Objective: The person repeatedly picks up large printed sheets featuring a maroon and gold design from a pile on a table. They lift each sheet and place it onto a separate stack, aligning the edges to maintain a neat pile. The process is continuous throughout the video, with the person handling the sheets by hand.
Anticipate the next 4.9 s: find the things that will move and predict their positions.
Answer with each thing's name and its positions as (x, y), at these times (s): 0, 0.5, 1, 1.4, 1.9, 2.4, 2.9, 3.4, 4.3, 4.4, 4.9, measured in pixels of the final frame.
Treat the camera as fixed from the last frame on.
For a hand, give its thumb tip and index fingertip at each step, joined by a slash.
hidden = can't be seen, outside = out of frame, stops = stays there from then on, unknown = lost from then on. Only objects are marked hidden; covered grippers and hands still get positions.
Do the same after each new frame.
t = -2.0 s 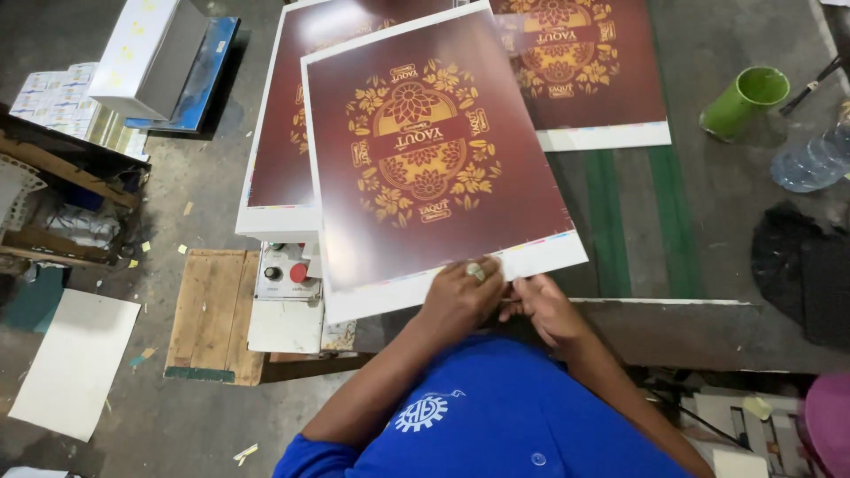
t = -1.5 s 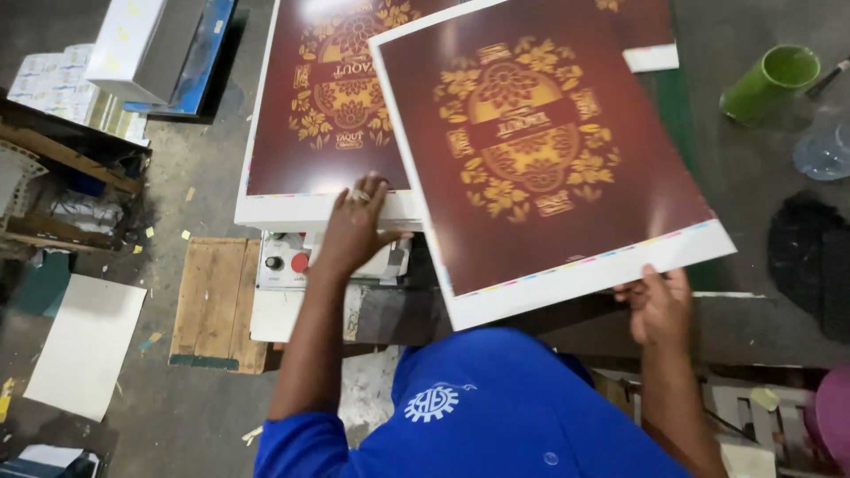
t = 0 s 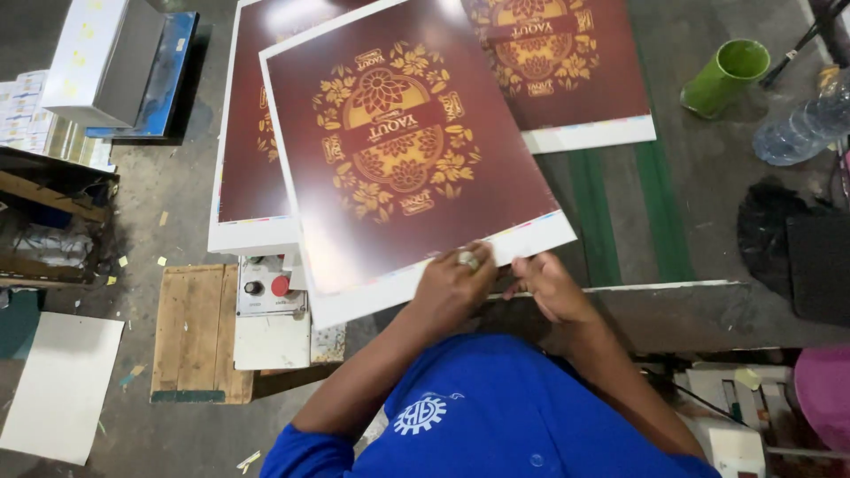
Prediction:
maroon and gold printed sheet: (396, 133) (530, 122) (553, 150) (538, 116) (535, 43) (535, 43) hidden hidden hidden hidden hidden
maroon and gold printed sheet: (263, 106) (263, 106) (328, 84) (319, 88) (339, 93) (399, 123) (548, 137) (560, 130) (532, 37) (532, 37) hidden
maroon and gold printed sheet: hidden hidden hidden hidden hidden (261, 112) (261, 112) (329, 80) (389, 131) (410, 131) (550, 146)
left hand: (481, 289)/(491, 256) (399, 226)/(387, 190) (362, 206)/(365, 195) (346, 195)/(345, 187) (369, 219)/(369, 203) (473, 249)/(469, 232) (390, 236)/(378, 196) (361, 190)/(362, 182) (514, 282)/(508, 256) (483, 257)/(478, 239) (394, 236)/(379, 196)
right hand: (518, 260)/(506, 250) (660, 262)/(664, 247) (669, 278)/(676, 263) (638, 226)/(640, 215) (606, 198)/(616, 185) (546, 238)/(536, 228) (685, 275)/(683, 259) (666, 264)/(668, 251) (538, 250)/(525, 249) (568, 246)/(559, 239) (699, 284)/(696, 278)

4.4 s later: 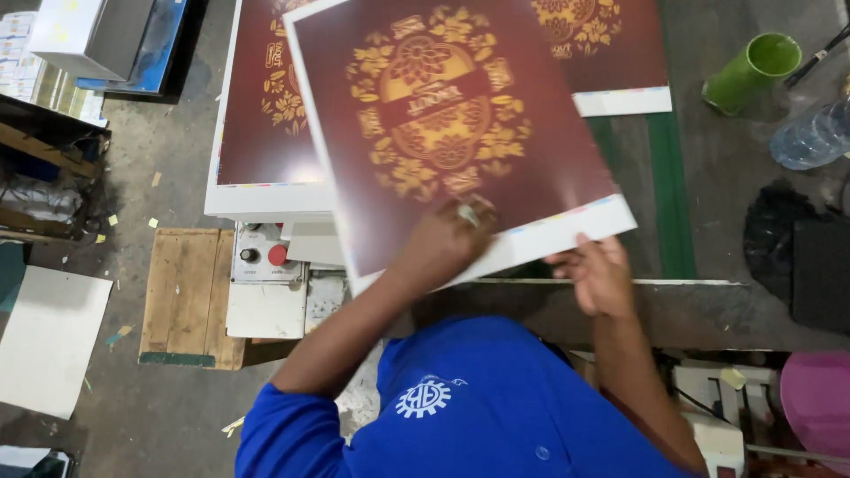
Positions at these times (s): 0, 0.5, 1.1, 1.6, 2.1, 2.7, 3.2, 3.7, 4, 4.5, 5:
maroon and gold printed sheet: (433, 101) (575, 130) (567, 113) (579, 34) (579, 34) hidden hidden hidden hidden hidden hidden
maroon and gold printed sheet: (276, 66) (276, 66) (339, 54) (386, 81) (471, 101) (585, 142) (574, 112) (551, 45) (551, 45) hidden hidden
maroon and gold printed sheet: hidden hidden hidden (323, 54) (323, 54) (323, 54) (347, 46) (374, 95) (409, 113) (579, 128) (583, 148)
maroon and gold printed sheet: hidden hidden hidden hidden hidden hidden hidden (248, 86) (248, 86) (248, 86) (345, 56)
left hand: (492, 240)/(489, 221) (402, 211)/(389, 169) (374, 169)/(372, 161) (467, 234)/(457, 225) (439, 200)/(435, 191) (394, 211)/(383, 181) (366, 164)/(366, 157) (464, 237)/(463, 227) (511, 267)/(507, 246) (390, 211)/(377, 171) (367, 184)/(375, 168)
right hand: (578, 236)/(569, 228) (704, 284)/(701, 278) (665, 245)/(667, 234) (566, 243)/(561, 225) (621, 240)/(616, 227) (712, 291)/(711, 281) (666, 248)/(666, 238) (557, 249)/(553, 232) (546, 241)/(533, 234) (691, 277)/(688, 266) (680, 289)/(676, 282)

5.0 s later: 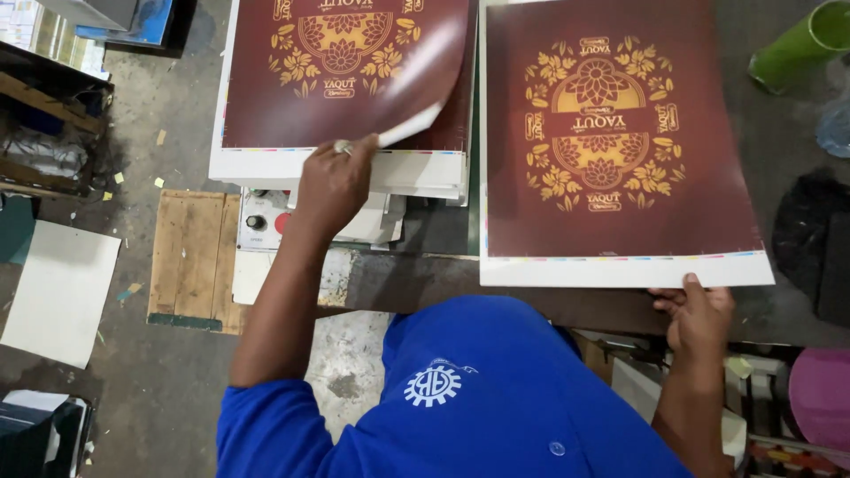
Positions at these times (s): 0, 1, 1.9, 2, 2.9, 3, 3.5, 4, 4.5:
maroon and gold printed sheet: (600, 123) outside hidden hidden hidden hidden hidden hidden hidden
maroon and gold printed sheet: (345, 13) (420, 74) (615, 129) (611, 132) (598, 17) (598, 17) (598, 17) hidden hidden
maroon and gold printed sheet: hidden (258, 40) (353, 6) (356, 7) (399, 66) (413, 75) (533, 84) (612, 134) (594, 107)
left hand: (369, 158)/(377, 140) (515, 261)/(518, 236) (398, 181)/(393, 151) (385, 159)/(386, 149) (484, 236)/(482, 220) (514, 255)/(510, 235) (420, 174)/(415, 155) (407, 189)/(399, 144) (401, 184)/(399, 151)
right hand: (690, 274)/(686, 266) (542, 230)/(531, 229) (709, 286)/(707, 278) (703, 285)/(703, 276) (561, 243)/(556, 224) (537, 255)/(525, 237) (658, 242)/(659, 228) (708, 289)/(707, 279) (672, 258)/(673, 249)

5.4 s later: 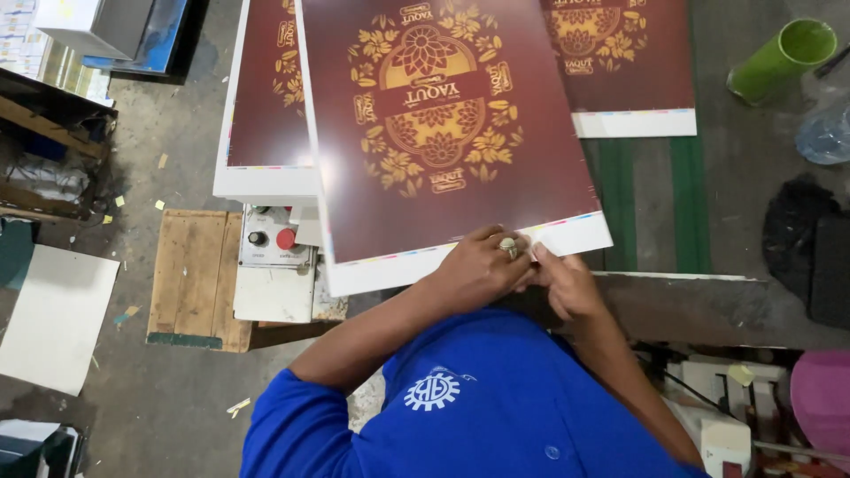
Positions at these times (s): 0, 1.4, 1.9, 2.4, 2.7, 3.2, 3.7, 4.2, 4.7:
maroon and gold printed sheet: (432, 96) (603, 111) (599, 13) (599, 13) (599, 13) hidden hidden hidden hidden
maroon and gold printed sheet: (276, 56) (363, 33) (358, 48) (449, 94) (544, 94) (592, 128) (601, 123) (586, 66) outside
maroon and gold printed sheet: hidden hidden hidden (354, 36) (354, 36) (354, 36) (358, 33) (354, 22) outside
left hand: (528, 272)/(521, 256) (410, 173)/(406, 174) (399, 186)/(399, 179) (512, 249)/(506, 230) (444, 206)/(423, 158) (425, 199)/(420, 165) (404, 161)/(400, 149) (419, 200)/(414, 187) (409, 190)/(415, 174)
right hand: (543, 247)/(530, 245) (660, 245)/(659, 239) (623, 217)/(626, 204) (576, 236)/(574, 221) (656, 253)/(658, 244) (697, 279)/(699, 269) (693, 276)/(693, 270) (679, 198)/(679, 191) (666, 36)/(657, 38)

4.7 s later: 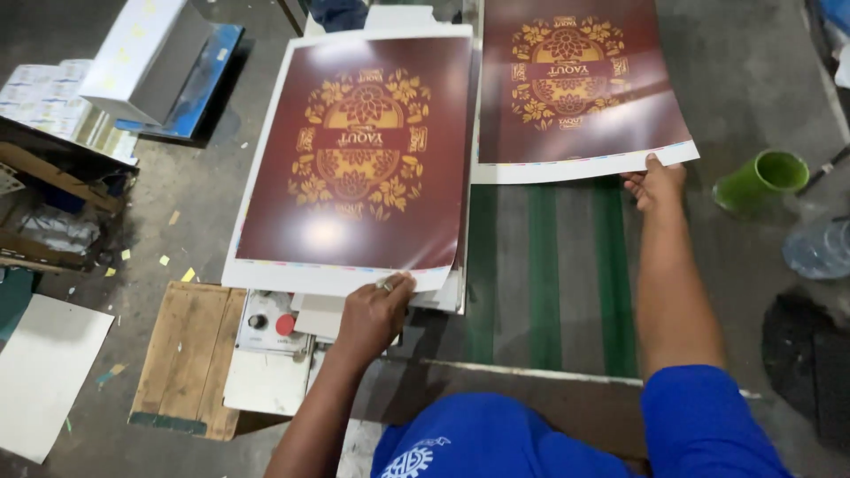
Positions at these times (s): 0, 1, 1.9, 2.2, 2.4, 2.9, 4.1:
maroon and gold printed sheet: (568, 72) (582, 25) hidden hidden hidden hidden hidden
maroon and gold printed sheet: (361, 139) (566, 163) (563, 103) (557, 99) (557, 99) (557, 99) hidden
maroon and gold printed sheet: hidden (356, 138) (355, 145) (353, 148) (365, 149) (508, 175) (567, 89)
left hand: (402, 296)/(409, 281) (439, 307)/(417, 256) (409, 304)/(400, 287) (375, 275)/(377, 268) (425, 295)/(427, 284) (425, 316)/(412, 278) (393, 304)/(388, 292)
right hand: (651, 152)/(643, 152) (652, 303)/(656, 299) (660, 179)/(647, 181) (588, 252)/(588, 239) (521, 293)/(513, 276) (627, 314)/(637, 299) (632, 221)/(638, 210)

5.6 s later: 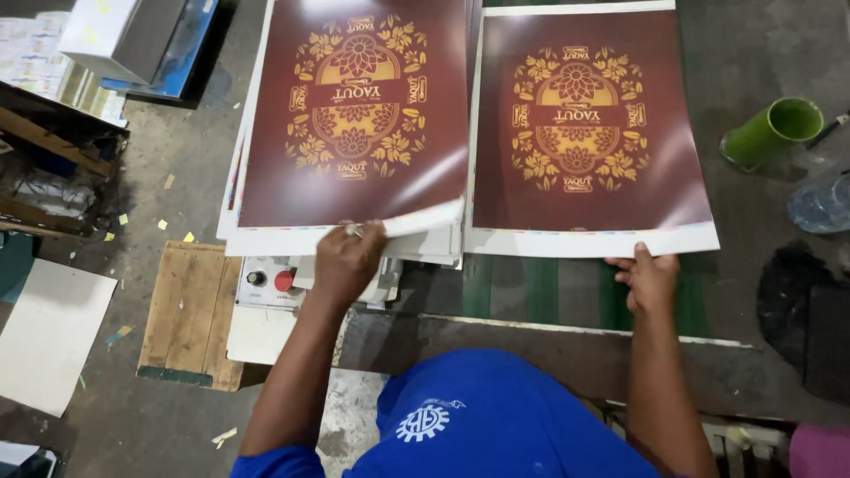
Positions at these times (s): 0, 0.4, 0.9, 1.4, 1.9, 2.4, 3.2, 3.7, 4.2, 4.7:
maroon and gold printed sheet: (576, 116) (570, 41) (570, 41) (570, 41) hidden hidden hidden hidden hidden hidden
maroon and gold printed sheet: (356, 94) (346, 92) (389, 165) (455, 189) (556, 177) (578, 145) outside outside outside hidden
maroon and gold printed sheet: hidden hidden (269, 140) (269, 140) (269, 140) (357, 95) outside (445, 37) (598, 113) (572, 42)
maroon and gold printed sheet: hidden hidden hidden hidden hidden hidden hidden (311, 49) (311, 49) (341, 33)
left hand: (376, 228)/(376, 223) (365, 238)/(371, 221) (497, 302)/(499, 277) (391, 252)/(374, 224) (411, 264)/(380, 213) (368, 244)/(357, 221) (362, 220)/(363, 212) (492, 257)/(492, 228) (392, 244)/(367, 195) (374, 223)/(377, 214)
right hand: (638, 242)/(640, 234) (626, 211)/(635, 201) (512, 281)/(497, 264) (623, 271)/(617, 266) (678, 296)/(678, 293) (647, 276)/(651, 262) (601, 135)/(594, 131) (512, 225)/(509, 216) (648, 246)/(652, 238) (616, 158)/(614, 155)

